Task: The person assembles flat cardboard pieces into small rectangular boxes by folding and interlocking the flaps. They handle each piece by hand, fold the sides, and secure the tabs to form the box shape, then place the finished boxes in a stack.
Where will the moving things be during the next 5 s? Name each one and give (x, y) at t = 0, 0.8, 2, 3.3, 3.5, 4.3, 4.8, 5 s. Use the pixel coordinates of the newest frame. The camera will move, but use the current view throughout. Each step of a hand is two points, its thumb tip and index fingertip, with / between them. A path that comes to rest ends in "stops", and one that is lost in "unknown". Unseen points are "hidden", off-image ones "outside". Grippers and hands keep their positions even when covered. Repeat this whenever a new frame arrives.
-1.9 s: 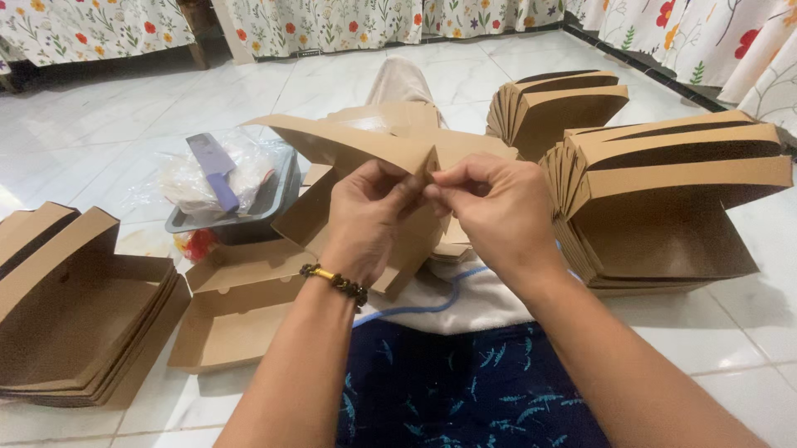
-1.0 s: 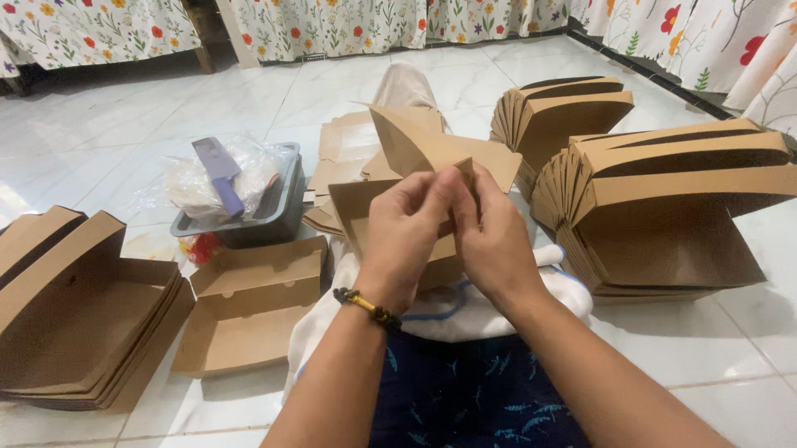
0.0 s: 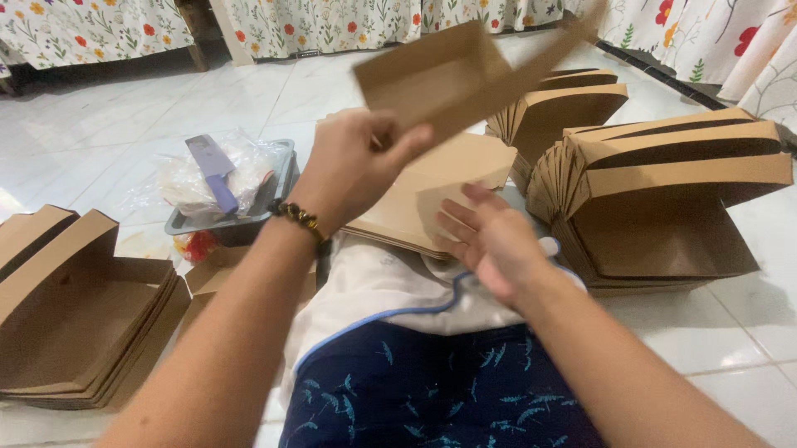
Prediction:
brown cardboard clamshell box: (455, 85) (420, 195) (400, 155) (355, 184) (362, 176) (331, 237) (330, 254) (333, 273)
left hand: (426, 139)/(399, 154) (336, 259)/(340, 262) (445, 218)/(436, 221) (435, 224)/(443, 211) (444, 224)/(445, 215) (424, 191)/(424, 167) (349, 168)/(327, 175) (315, 231)/(307, 222)
right hand: (477, 197)/(461, 186) (510, 198)/(474, 228) (469, 220)/(469, 226) (460, 224)/(459, 223) (456, 227)/(456, 227) (451, 190)/(444, 202) (409, 205)/(408, 201) (412, 221)/(418, 196)

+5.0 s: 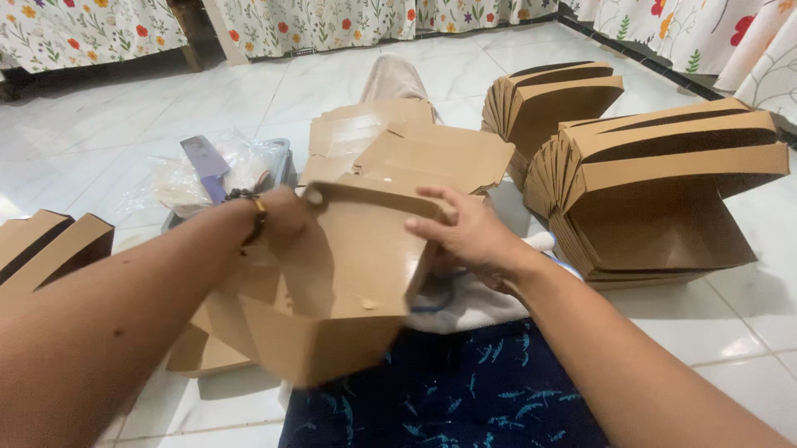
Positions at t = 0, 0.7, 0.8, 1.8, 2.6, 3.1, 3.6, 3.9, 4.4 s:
brown cardboard clamshell box: (334, 276) (410, 280) (411, 285) (238, 226) (188, 242) (214, 272) (199, 278) (216, 295) (241, 297)
left hand: (314, 235)/(306, 226) (348, 170)/(345, 194) (347, 174)/(346, 199) (201, 245)/(232, 229) (158, 289)/(205, 259) (148, 301)/(187, 288) (176, 307)/(218, 302) (194, 338)/(225, 334) (254, 352)/(213, 346)
right hand: (411, 222)/(417, 196) (441, 186)/(455, 198) (434, 191)/(451, 199) (315, 207)/(323, 162) (271, 238)/(274, 238) (217, 197)/(249, 232) (175, 245)/(159, 198) (289, 343)/(276, 331) (298, 340)/(303, 342)

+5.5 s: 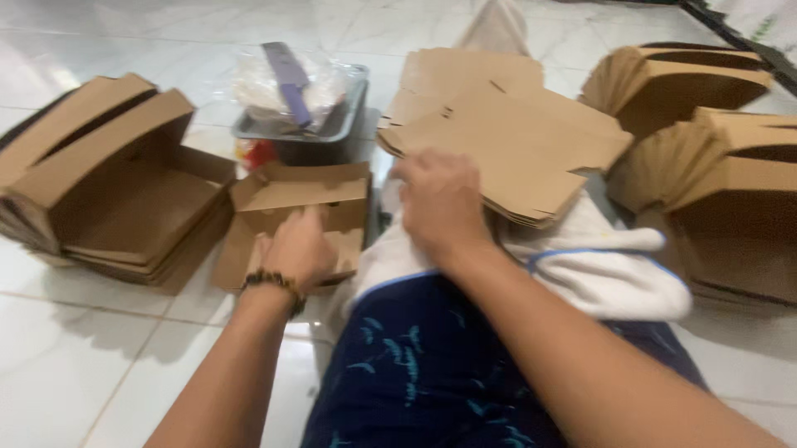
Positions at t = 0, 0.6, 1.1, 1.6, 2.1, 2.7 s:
stack of flat cardboard blanks: (508, 147) (524, 146) (531, 155) (526, 158) (529, 157) (551, 154)
left hand: (319, 239)/(321, 215) (412, 159)/(413, 155) (427, 193)/(413, 170) (428, 195)/(407, 171) (422, 178)/(425, 185) (485, 195)/(463, 165)
right hand: (405, 191)/(396, 181) (562, 221)/(529, 200) (432, 174)/(418, 149) (428, 190)/(414, 167) (431, 180)/(441, 173) (458, 146)/(467, 127)

